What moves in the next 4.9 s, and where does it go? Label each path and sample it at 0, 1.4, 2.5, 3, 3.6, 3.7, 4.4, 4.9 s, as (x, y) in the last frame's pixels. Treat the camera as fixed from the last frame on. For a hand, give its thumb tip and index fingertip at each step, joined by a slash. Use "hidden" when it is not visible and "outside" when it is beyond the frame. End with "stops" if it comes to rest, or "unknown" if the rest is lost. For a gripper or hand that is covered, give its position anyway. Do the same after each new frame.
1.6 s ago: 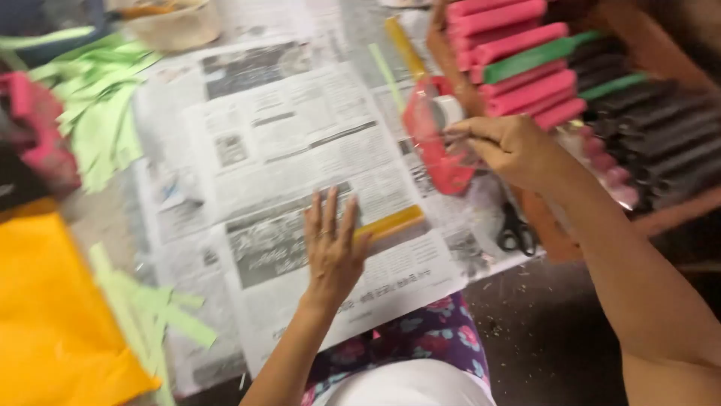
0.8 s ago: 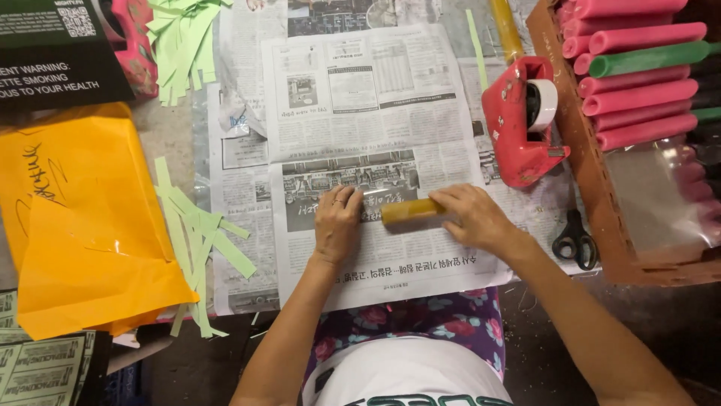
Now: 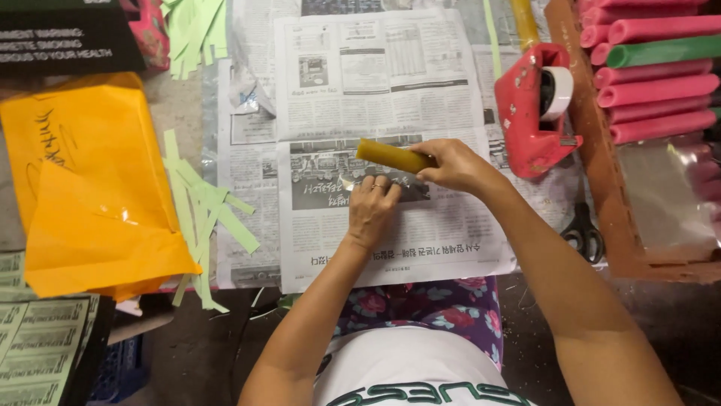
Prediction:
yellow candle: (408, 160) (396, 182) (400, 182) (405, 180) (400, 178) stops
clear plastic wrapping sheet: (377, 184) (395, 190) (400, 187) (407, 186) (404, 183) stops
left hand: (393, 187)/(393, 193) (392, 195)/(390, 203) (398, 187)/(391, 193) (395, 191)/(392, 184) (394, 186)/(398, 178) stops
right hand: (417, 182)/(407, 152) (406, 192)/(399, 180) (408, 191)/(398, 179) (433, 197)/(425, 173) (473, 165)/(471, 150) (561, 139)/(566, 124) (585, 148)/(609, 117) (524, 185)/(543, 172)

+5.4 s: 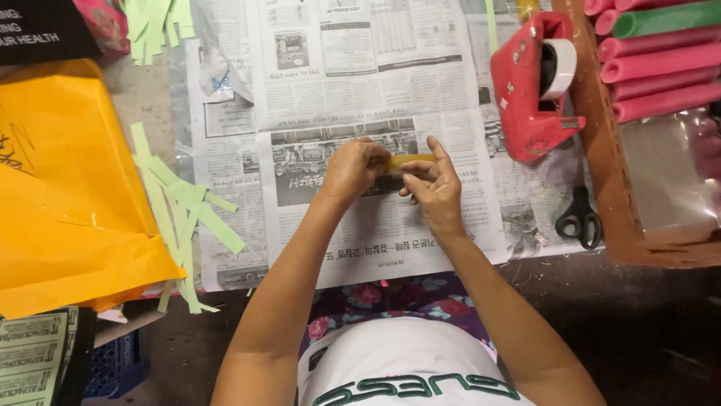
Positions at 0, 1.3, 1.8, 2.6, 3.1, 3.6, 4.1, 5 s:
left hand: (383, 168)/(389, 159) (383, 165)/(389, 156) (384, 166)/(389, 157) (381, 166)/(384, 155) (379, 165)/(382, 157) (387, 145)/(384, 134) (393, 165)/(395, 144) (391, 179)/(398, 161)
right hand: (407, 176)/(435, 137) (405, 170)/(437, 132) (397, 169)/(429, 130) (390, 170)/(388, 152) (396, 175)/(391, 155) (396, 179)/(392, 162) (396, 177)/(395, 162) (414, 183)/(413, 169)

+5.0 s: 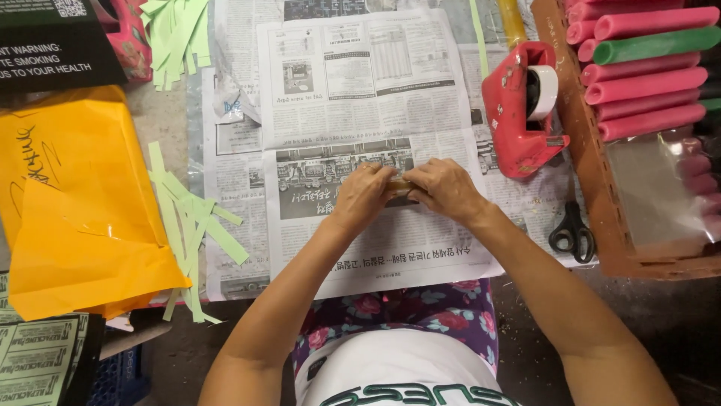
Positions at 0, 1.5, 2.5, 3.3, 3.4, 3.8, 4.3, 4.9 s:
left hand: (388, 194)/(395, 176) (381, 192)/(394, 173) (381, 195)/(392, 187) (375, 187)/(389, 169) (388, 191)/(389, 170) (394, 188)/(390, 176) stops
right hand: (410, 197)/(409, 184) (561, 157)/(589, 132) (400, 176)/(429, 144) (407, 185)/(425, 142) (409, 188)/(426, 140) (566, 138)/(597, 113) (573, 136)/(605, 100) (506, 184)/(532, 168)

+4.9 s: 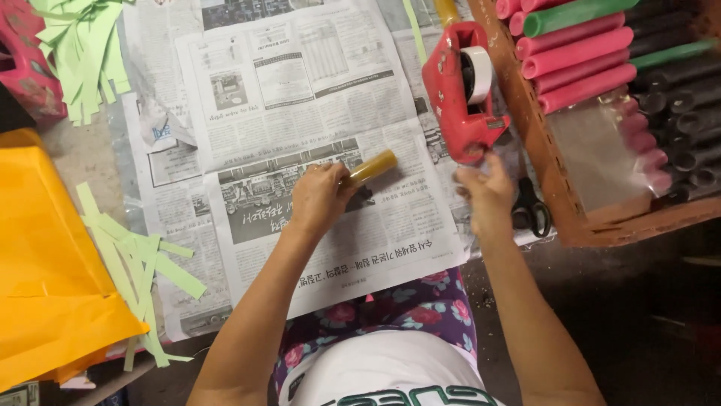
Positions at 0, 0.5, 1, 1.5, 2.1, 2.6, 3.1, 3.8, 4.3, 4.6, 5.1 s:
yellow candle: (353, 179) (352, 181) (351, 180) (345, 172) (353, 170) (355, 165) (356, 165) (356, 169) (352, 165) (353, 161) (346, 148)
left hand: (349, 191)/(346, 182) (352, 195)/(345, 186) (351, 195)/(346, 184) (341, 176)/(341, 168) (324, 201)/(317, 183) (329, 201)/(321, 182) (330, 201)/(321, 181) (330, 209)/(318, 177) (326, 205)/(323, 181) (329, 205)/(320, 177) (335, 165)/(325, 125)
right hand: (459, 172)/(483, 151) (404, 162)/(420, 139) (385, 156)/(412, 128) (388, 165)/(404, 133) (517, 121)/(549, 91) (511, 124)/(542, 81) (468, 162)/(494, 144) (328, 192)/(350, 150) (329, 193)/(350, 144) (335, 197)/(342, 146) (359, 156)/(350, 116)

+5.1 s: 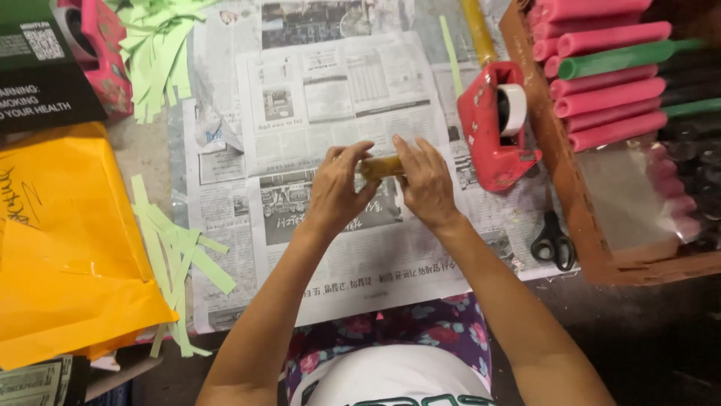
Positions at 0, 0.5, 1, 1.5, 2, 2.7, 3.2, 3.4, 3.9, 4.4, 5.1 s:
yellow candle: (386, 167) (408, 170) (410, 176) (410, 172) (402, 164) (396, 155) (400, 172) (410, 175) (416, 189) (414, 178) (412, 172)
left hand: (375, 181)/(371, 145) (427, 178)/(411, 147) (431, 180)/(415, 150) (427, 176)/(412, 148) (413, 169)/(398, 136) (423, 163)/(406, 122) (420, 167)/(421, 135) (418, 182)/(418, 142) (421, 204)/(424, 151) (428, 187)/(419, 152) (429, 179)/(415, 152)
right hand: (396, 176)/(393, 138) (440, 175)/(459, 142) (524, 141)/(550, 108) (520, 184)/(544, 165) (490, 192)/(524, 152) (431, 133)/(439, 92) (414, 148)/(448, 95) (417, 153)/(462, 93) (411, 164)/(405, 133) (550, 148)/(580, 123) (534, 182)/(566, 152)

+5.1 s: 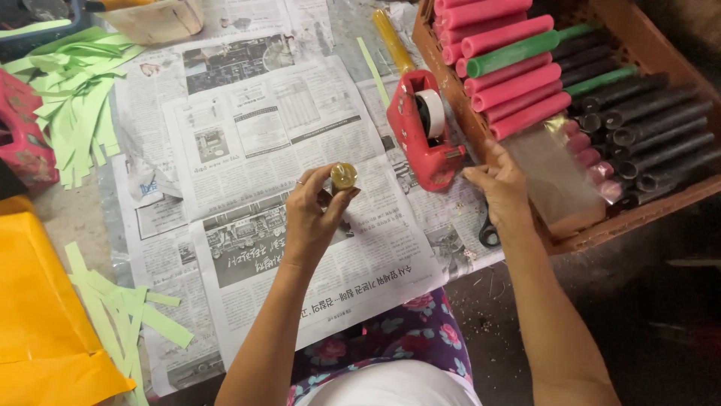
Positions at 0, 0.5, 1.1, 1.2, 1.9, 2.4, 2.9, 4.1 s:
yellow candle: (342, 186) (336, 186) (336, 179) (335, 178) (354, 195) (347, 200) (375, 187) (344, 179)
left hand: (359, 190)/(341, 167) (360, 185)/(327, 168) (365, 190)/(340, 156) (361, 187)/(338, 153) (371, 203)/(355, 173) (363, 213)/(357, 180) (355, 255)/(340, 226) (360, 185)/(340, 159)
right hand: (465, 172)/(488, 140) (445, 197)/(476, 176) (359, 164)/(369, 123) (357, 162)/(367, 121) (349, 171)/(373, 114) (374, 174)/(378, 152) (385, 174)/(374, 151) (454, 140)/(472, 110)

